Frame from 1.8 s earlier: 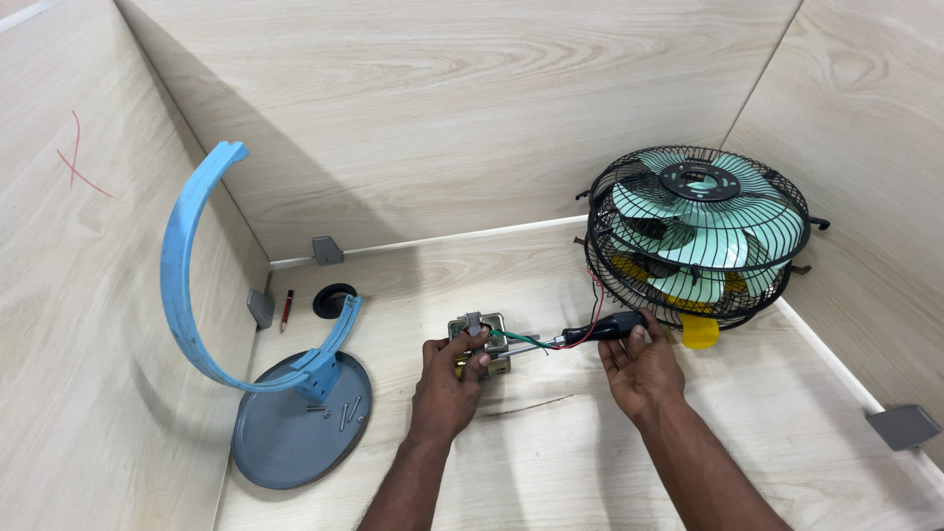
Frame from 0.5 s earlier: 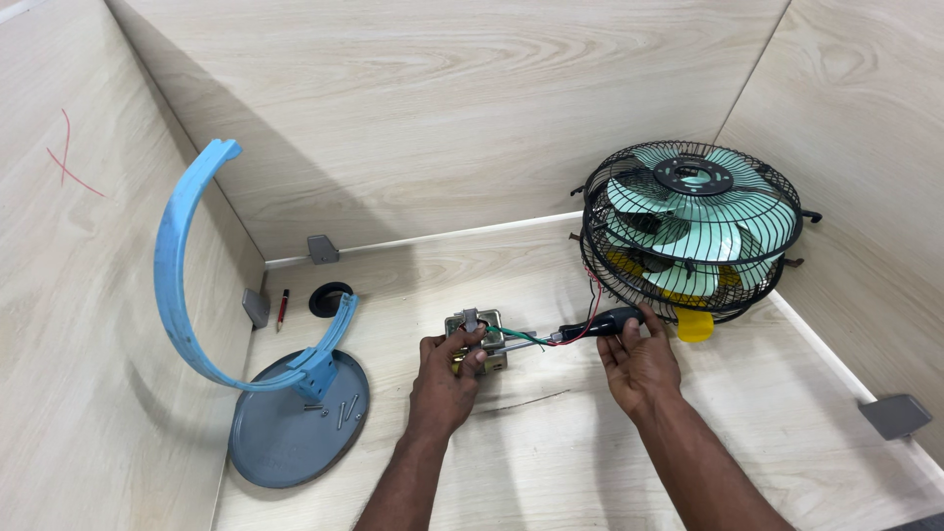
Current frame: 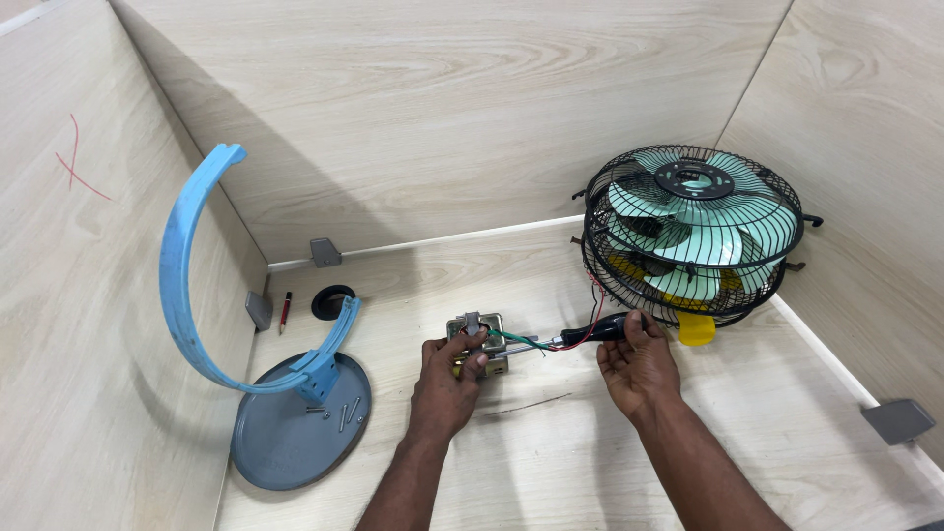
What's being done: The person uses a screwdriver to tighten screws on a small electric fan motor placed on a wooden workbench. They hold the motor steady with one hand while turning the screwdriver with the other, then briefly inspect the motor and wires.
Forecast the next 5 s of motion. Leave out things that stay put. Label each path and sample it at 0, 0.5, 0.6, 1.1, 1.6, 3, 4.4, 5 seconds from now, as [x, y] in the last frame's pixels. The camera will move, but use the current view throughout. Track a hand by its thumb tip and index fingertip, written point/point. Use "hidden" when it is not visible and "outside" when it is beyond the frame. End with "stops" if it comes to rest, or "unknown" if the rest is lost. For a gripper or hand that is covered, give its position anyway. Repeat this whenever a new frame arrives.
left hand: [486, 355]/[486, 340] [486, 355]/[486, 340] [486, 356]/[485, 339] [487, 355]/[485, 342] [487, 353]/[483, 340] [489, 356]/[486, 337] [461, 359]/[486, 339] [467, 355]/[488, 338]

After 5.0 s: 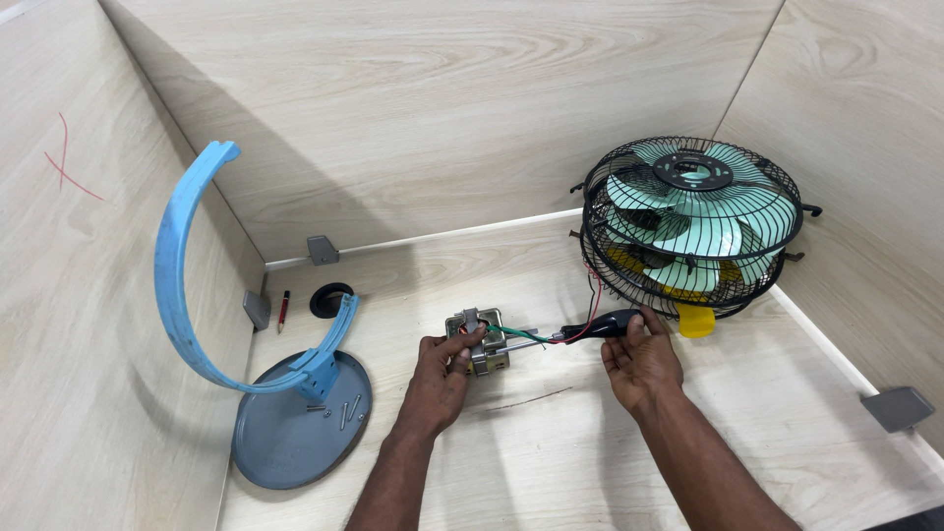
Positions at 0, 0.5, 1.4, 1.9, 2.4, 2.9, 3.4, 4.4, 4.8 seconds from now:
right hand: [633, 313]/[641, 304] [632, 311]/[632, 303] [639, 307]/[636, 308] [639, 317]/[624, 315] [632, 311]/[637, 310] stops

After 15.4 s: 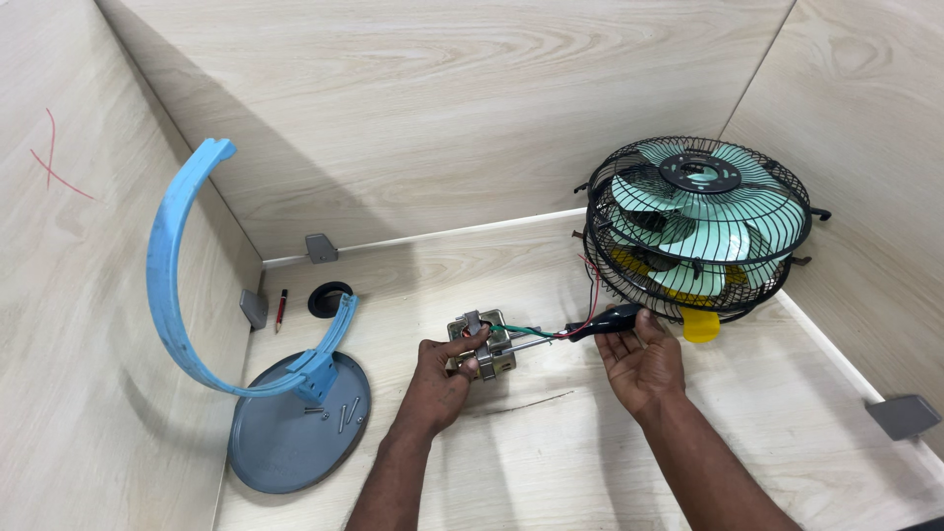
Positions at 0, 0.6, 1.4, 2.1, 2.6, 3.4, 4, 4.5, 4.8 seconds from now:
left hand: [478, 360]/[488, 336] [477, 361]/[488, 336] [478, 362]/[488, 337] [477, 361]/[488, 336] [477, 360]/[488, 338] [478, 363]/[489, 335] [476, 359]/[489, 339] [477, 361]/[488, 338] [478, 364]/[466, 337]

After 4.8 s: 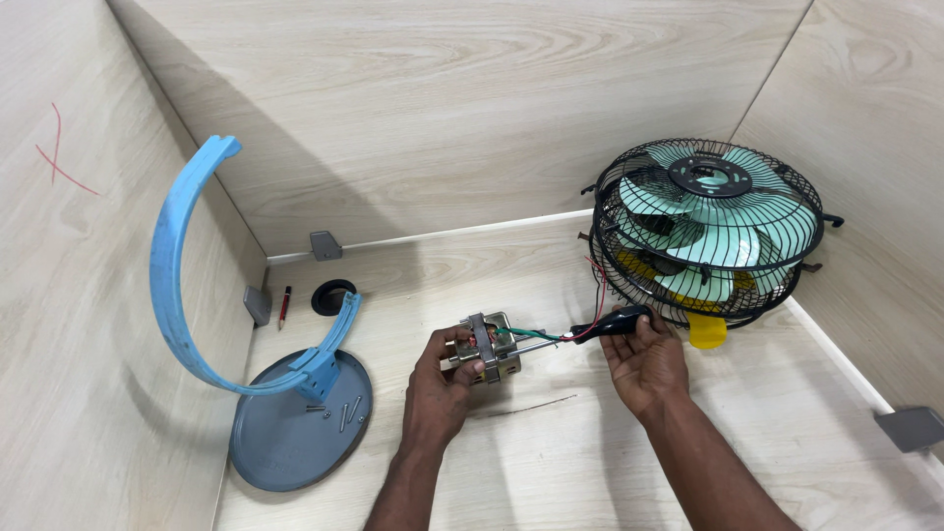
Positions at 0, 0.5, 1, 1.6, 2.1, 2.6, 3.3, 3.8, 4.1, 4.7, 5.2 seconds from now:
black-handled screwdriver: [590, 330] [598, 334] [598, 343] [598, 352] [598, 376] [592, 389] [582, 394] [576, 406] stops
left hand: [482, 367]/[470, 339] [486, 359]/[471, 358] [485, 362]/[475, 361] [477, 358]/[466, 359] [461, 353]/[460, 349] [461, 369]/[457, 358] [394, 399]/[388, 385] [353, 426]/[344, 408] [447, 370]/[425, 349] [479, 370]/[455, 346] [482, 368]/[466, 356]
right hand: [639, 314]/[641, 304] [640, 319]/[648, 307] [633, 322]/[643, 317] [625, 333]/[624, 329] [626, 353]/[617, 354] [626, 363]/[642, 356] [604, 367]/[653, 361] [582, 321]/[572, 316] [518, 326]/[526, 312] [501, 369]/[485, 343] [498, 376]/[492, 356]

